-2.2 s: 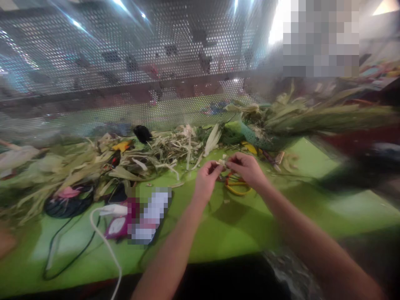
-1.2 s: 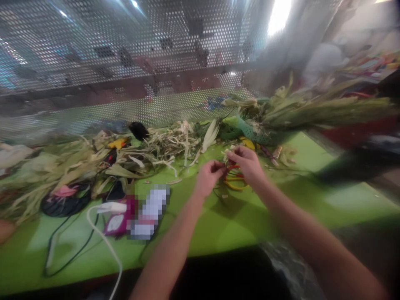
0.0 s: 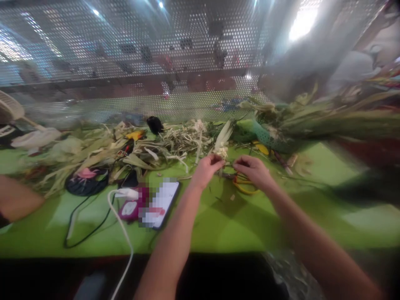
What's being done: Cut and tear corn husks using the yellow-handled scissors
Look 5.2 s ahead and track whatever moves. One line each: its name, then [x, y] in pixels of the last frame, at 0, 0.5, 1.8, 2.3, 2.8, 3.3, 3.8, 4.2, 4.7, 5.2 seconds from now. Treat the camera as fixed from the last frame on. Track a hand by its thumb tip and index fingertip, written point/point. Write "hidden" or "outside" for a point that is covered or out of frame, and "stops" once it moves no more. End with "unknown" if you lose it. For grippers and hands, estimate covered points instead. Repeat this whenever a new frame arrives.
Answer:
small pale corn husk piece: [221, 155] [225, 156] [212, 151] [216, 153] [214, 153] [204, 149] [237, 156] [242, 152] [240, 159] [238, 162]
left hand: [227, 162]/[224, 162] [228, 164]/[225, 163] [222, 155]/[217, 156] [225, 157]/[222, 157] [224, 158]/[220, 156] [213, 152]/[209, 149] [240, 166]/[241, 164] [240, 164]/[238, 162] [231, 169]/[232, 171] [234, 169]/[229, 165]
right hand: [233, 166]/[234, 167] [230, 168]/[233, 171] [233, 161]/[237, 164] [231, 164]/[235, 166] [228, 169]/[234, 170] [234, 163]/[236, 163] [239, 159]/[240, 158] [245, 156]/[244, 154] [245, 158]/[243, 159] [243, 158]/[244, 161]

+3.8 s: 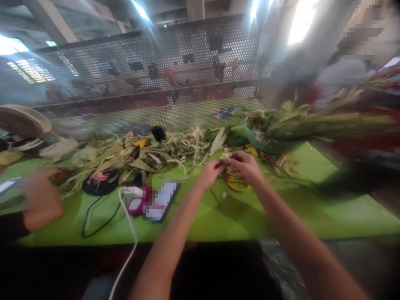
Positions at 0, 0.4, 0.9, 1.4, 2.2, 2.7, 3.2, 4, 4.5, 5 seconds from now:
small pale corn husk piece: [226, 157] [228, 154] [226, 160] [226, 162] [190, 136] hidden hidden hidden hidden hidden
left hand: [228, 166]/[230, 165] [228, 164]/[226, 163] [220, 169]/[222, 170] [222, 168]/[220, 166] [193, 136]/[193, 136] [223, 194]/[228, 187] [221, 256]/[224, 254] [221, 236]/[227, 240] [241, 192]/[240, 199] [231, 182]/[232, 188]
right hand: [226, 159]/[228, 159] [229, 156]/[231, 156] [229, 158]/[230, 160] [228, 159]/[231, 162] [228, 157]/[228, 157] [222, 165]/[223, 164] [179, 200]/[178, 195] [249, 180]/[248, 177] [227, 163]/[224, 165] [229, 158]/[225, 156]

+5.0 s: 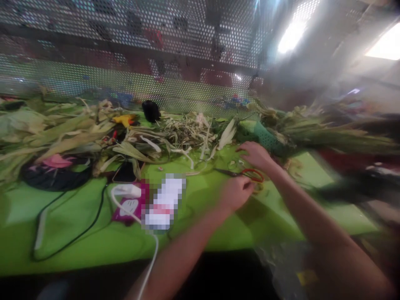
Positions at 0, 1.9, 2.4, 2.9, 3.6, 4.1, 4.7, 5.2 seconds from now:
yellow-handled scissors: [246, 176] hidden hidden [267, 194] [283, 187] [279, 193] [278, 198] [273, 198]
long pale green corn husk: [227, 134] hidden hidden [236, 80] [217, 197] [220, 199] [225, 205] [224, 207]

